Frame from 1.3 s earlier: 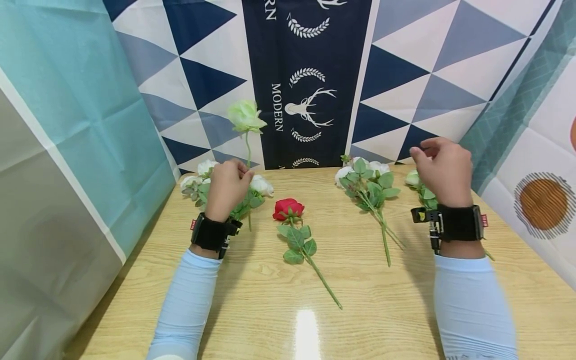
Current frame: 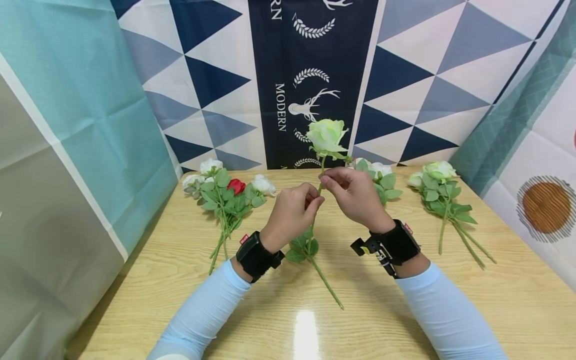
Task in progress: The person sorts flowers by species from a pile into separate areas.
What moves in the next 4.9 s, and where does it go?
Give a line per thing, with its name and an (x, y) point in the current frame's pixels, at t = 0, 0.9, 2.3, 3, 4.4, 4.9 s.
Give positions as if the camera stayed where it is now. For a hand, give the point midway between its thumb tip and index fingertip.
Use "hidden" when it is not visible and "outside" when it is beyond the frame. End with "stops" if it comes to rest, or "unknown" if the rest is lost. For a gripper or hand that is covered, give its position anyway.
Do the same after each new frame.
pale green rose with bare stem: (323, 165) (323, 174) (324, 157) (376, 136) (446, 188) (442, 196)
left hand: (330, 199) (327, 193) (334, 194) (293, 168) (243, 162) (243, 163)
right hand: (331, 179) (331, 182) (334, 183) (391, 158) (474, 205) unknown

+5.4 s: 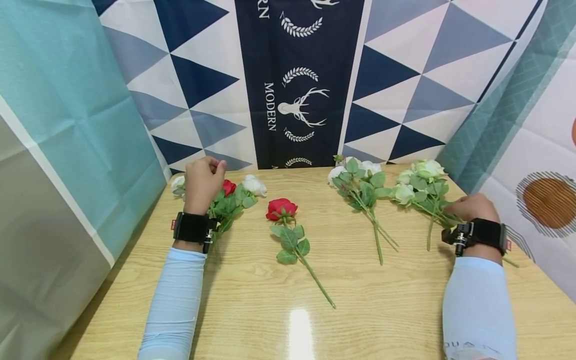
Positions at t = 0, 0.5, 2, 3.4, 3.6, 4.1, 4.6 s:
pale green rose with bare stem: (426, 202) (423, 210) (450, 188) (448, 193) stops

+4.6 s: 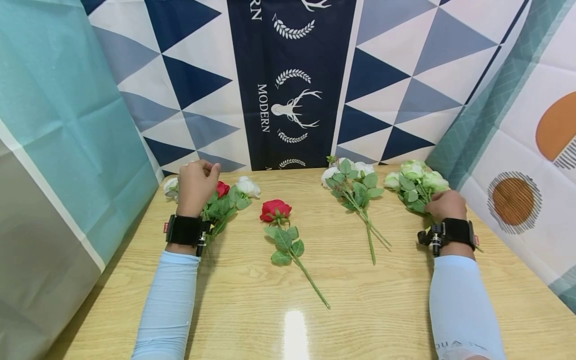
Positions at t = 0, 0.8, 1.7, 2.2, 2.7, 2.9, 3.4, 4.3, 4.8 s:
pale green rose with bare stem: (439, 192) (438, 195) (442, 196) (442, 196) (440, 189) (447, 171) (420, 165) (409, 180) (407, 180)
left hand: (227, 169) (227, 168) (230, 216) stops
right hand: (438, 208) (433, 209) (465, 183) (433, 213) (443, 209) (450, 195) (441, 183) (435, 205) (429, 207)

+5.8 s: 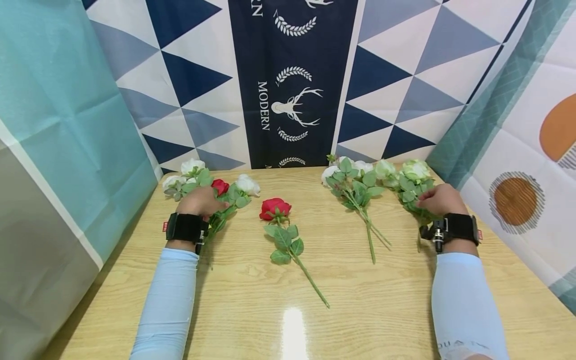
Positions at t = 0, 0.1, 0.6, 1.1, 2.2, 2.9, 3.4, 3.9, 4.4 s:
pale green rose with bare stem: (401, 183) (405, 171) (420, 167) (419, 169) (416, 174) stops
white rose with leafy stem: (199, 179) (199, 179) (199, 179) (199, 179) (199, 179) (199, 179) (197, 181) (202, 159) (238, 152)
left hand: (231, 211) (231, 211) (230, 210) (230, 211) (208, 203) (212, 203) (206, 196) (215, 179) (250, 173)
right hand: (428, 202) (428, 193) (436, 187) (431, 199) (415, 168) (379, 170) (365, 177) (365, 174) (358, 175)

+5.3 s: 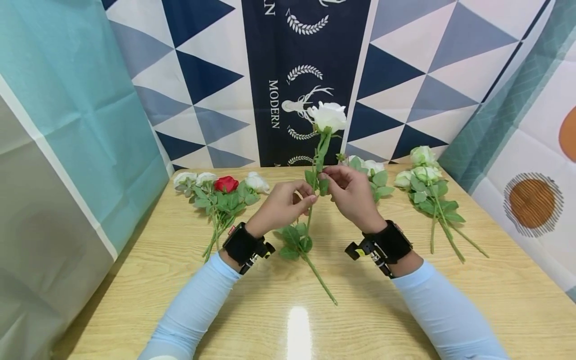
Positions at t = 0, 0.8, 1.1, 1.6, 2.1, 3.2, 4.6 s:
white rose with leafy stem: (320, 162) (326, 165) (324, 170) (320, 179) (325, 166) (363, 160) (367, 186)
left hand: (324, 199) (329, 203) (328, 199) (328, 197) (335, 207) (280, 176) (228, 204)
right hand: (332, 175) (331, 179) (331, 182) (330, 182) (333, 181) (370, 171) (382, 202)

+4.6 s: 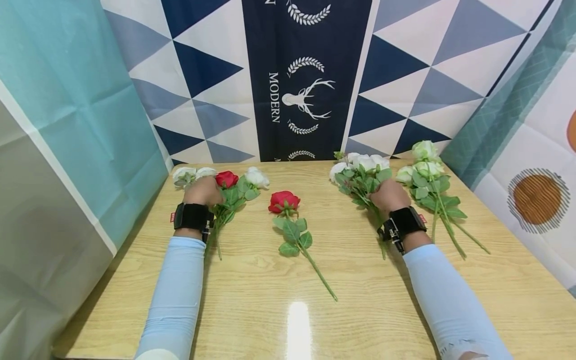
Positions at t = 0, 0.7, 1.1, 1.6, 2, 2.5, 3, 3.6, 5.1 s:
white multi-bloom flower sprig with bud: (192, 179) (192, 179) (192, 179) (192, 179) (192, 179) (192, 179) (192, 179) (190, 168) (294, 145)
bunch of white flowers with leaves: (358, 187) (358, 187) (358, 187) (358, 187) (357, 187) (347, 185) (348, 175) stops
left hand: (227, 200) (224, 198) (220, 194) (219, 196) (217, 198) (215, 197) (216, 195) (214, 196) (305, 176)
right hand: (383, 198) (412, 167) (403, 185) (384, 216) (383, 218) (378, 217) (387, 210) (387, 203) (331, 168)

